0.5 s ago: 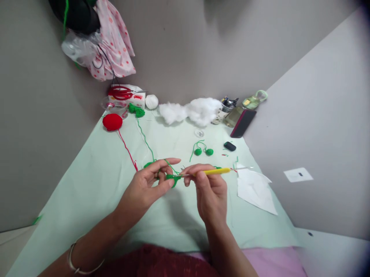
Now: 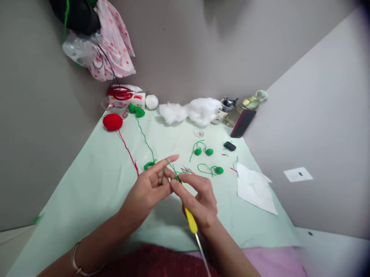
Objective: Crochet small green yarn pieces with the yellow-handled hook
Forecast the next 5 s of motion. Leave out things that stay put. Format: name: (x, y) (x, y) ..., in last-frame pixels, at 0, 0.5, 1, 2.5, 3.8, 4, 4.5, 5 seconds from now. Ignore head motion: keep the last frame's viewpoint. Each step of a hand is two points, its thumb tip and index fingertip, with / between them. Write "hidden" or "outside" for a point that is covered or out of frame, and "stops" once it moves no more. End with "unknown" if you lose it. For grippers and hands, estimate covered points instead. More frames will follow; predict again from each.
yellow-handled crochet hook: (191, 222) (219, 187) (213, 179) (210, 199) (211, 215) (199, 221) (212, 180) (212, 181)
right hand: (182, 188)/(171, 184) (190, 177)/(180, 177) (193, 174)/(185, 176) (187, 180)/(180, 174) (184, 189)/(173, 187) (185, 188)/(174, 185) (192, 176)/(184, 177) (193, 174)/(186, 175)

